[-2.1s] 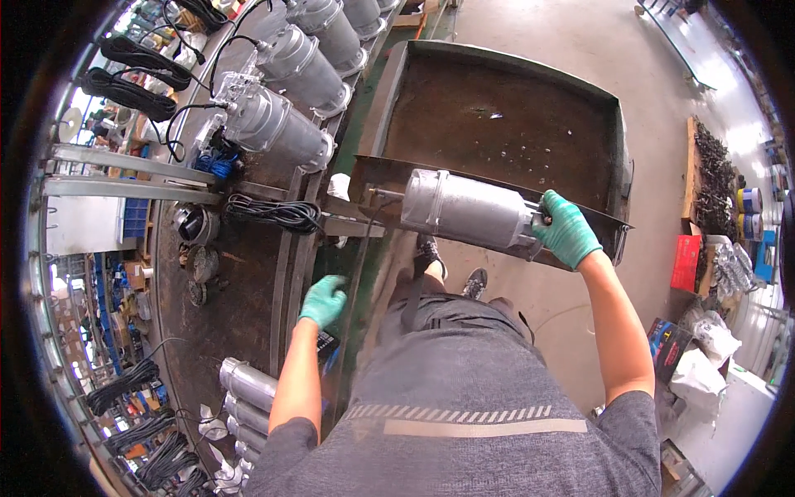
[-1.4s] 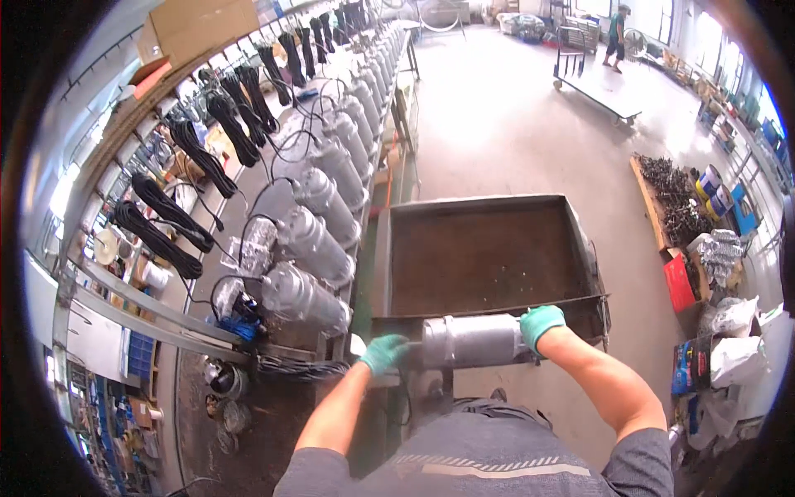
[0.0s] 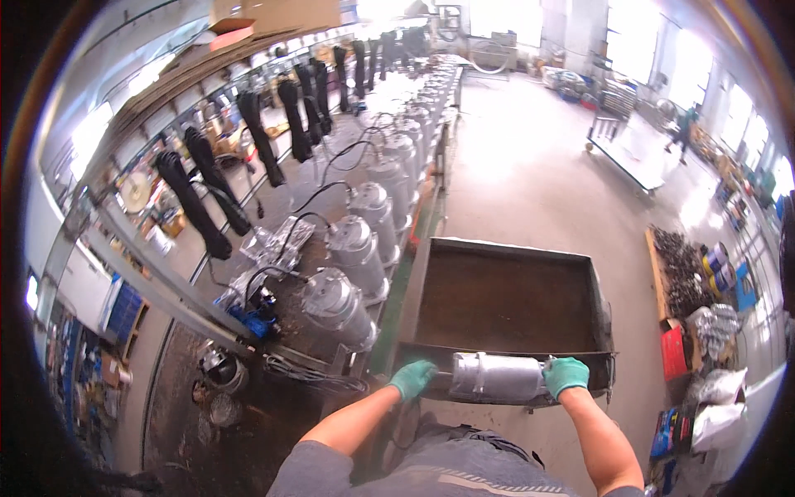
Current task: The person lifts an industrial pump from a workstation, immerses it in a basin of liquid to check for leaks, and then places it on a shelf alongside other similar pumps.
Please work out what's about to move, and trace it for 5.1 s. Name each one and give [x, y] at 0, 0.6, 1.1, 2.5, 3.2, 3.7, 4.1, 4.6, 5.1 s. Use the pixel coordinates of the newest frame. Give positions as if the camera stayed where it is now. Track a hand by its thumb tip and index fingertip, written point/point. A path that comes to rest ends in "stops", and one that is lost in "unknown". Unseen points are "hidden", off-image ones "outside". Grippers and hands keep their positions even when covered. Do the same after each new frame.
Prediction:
metal air nozzle with hose: hidden hidden hidden [550, 363] [555, 360] [554, 359] [555, 358] [557, 357] [625, 373]
left hand: [434, 372]/[434, 368] [442, 364]/[440, 367] [439, 381]/[441, 369] [404, 349]/[404, 365] [455, 383]/[444, 362] [456, 388]/[446, 359] stops
right hand: [547, 364]/[555, 368] [559, 379]/[565, 369] [557, 383]/[563, 373] [564, 380]/[555, 370] [565, 375]/[558, 368] [560, 374]/[563, 366] [562, 376]/[563, 366] [561, 374]/[558, 367] [625, 376]/[626, 378]

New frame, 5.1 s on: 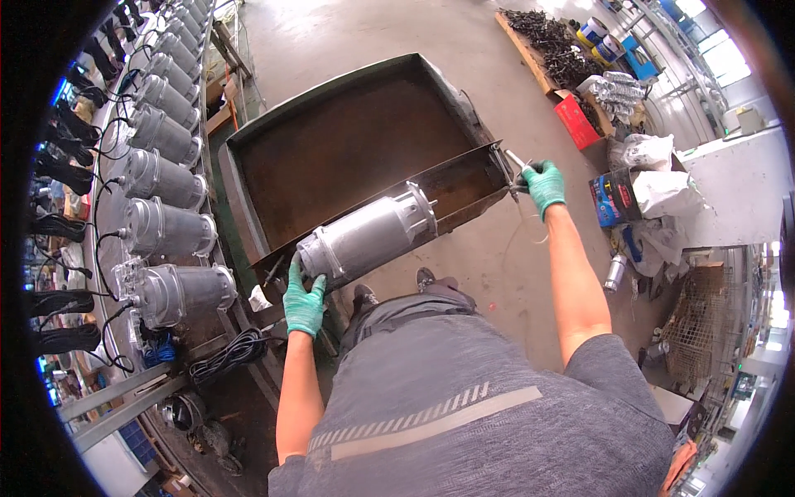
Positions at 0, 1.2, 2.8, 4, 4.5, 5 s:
silver cylindrical pump: [365, 236] [368, 232] [301, 463] stops
coiled black power cable: [229, 357] [233, 358] outside hidden outside outside
metal air nozzle with hose: [519, 163] hidden hidden hidden hidden [506, 178]
left hand: [322, 281]/[297, 252] [235, 350]/[242, 350] unknown
right hand: [521, 167]/[524, 168] [418, 181]/[414, 186] [324, 449]/[328, 448] [356, 285]/[365, 289] [369, 272]/[377, 277] [466, 264]/[467, 265]

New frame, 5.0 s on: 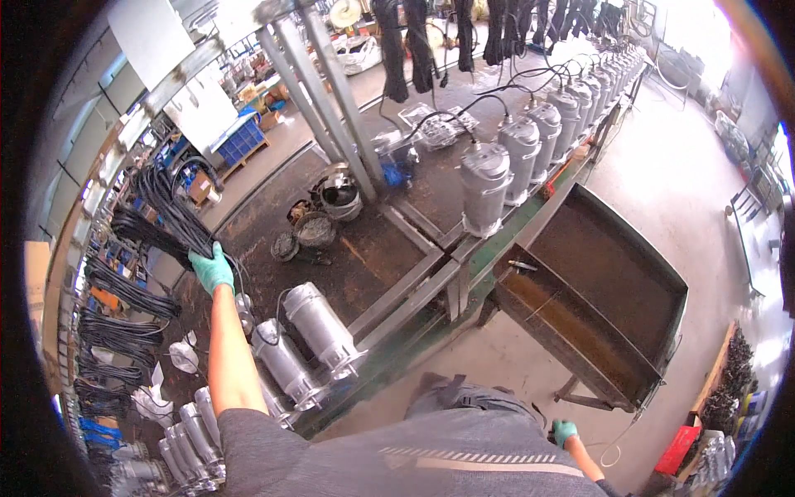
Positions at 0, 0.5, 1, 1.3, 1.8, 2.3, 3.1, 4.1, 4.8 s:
silver cylindrical pump: [484, 186] [484, 186] [484, 186] [484, 186] [484, 186] [484, 186] [491, 192] [561, 338] [559, 337]
coiled black power cable: [391, 50] [391, 50] [391, 50] [395, 40] [407, 42] [444, 161] stops
left hand: [214, 243]/[188, 251] [327, 184]/[314, 172] [399, 79]/[367, 68] [411, 89]/[391, 81] [402, 96]/[382, 84] [401, 206]/[395, 199] [478, 148]/[481, 170] [520, 285]/[518, 298] [520, 333]/[513, 332]
right hand: [553, 421]/[551, 423] [562, 426]/[559, 428] [539, 448]/[544, 446] [537, 443]/[534, 447] [563, 419]/[558, 422] [558, 435]/[557, 437] [562, 413]/[555, 418] [613, 355]/[607, 366] [612, 352]/[607, 363]

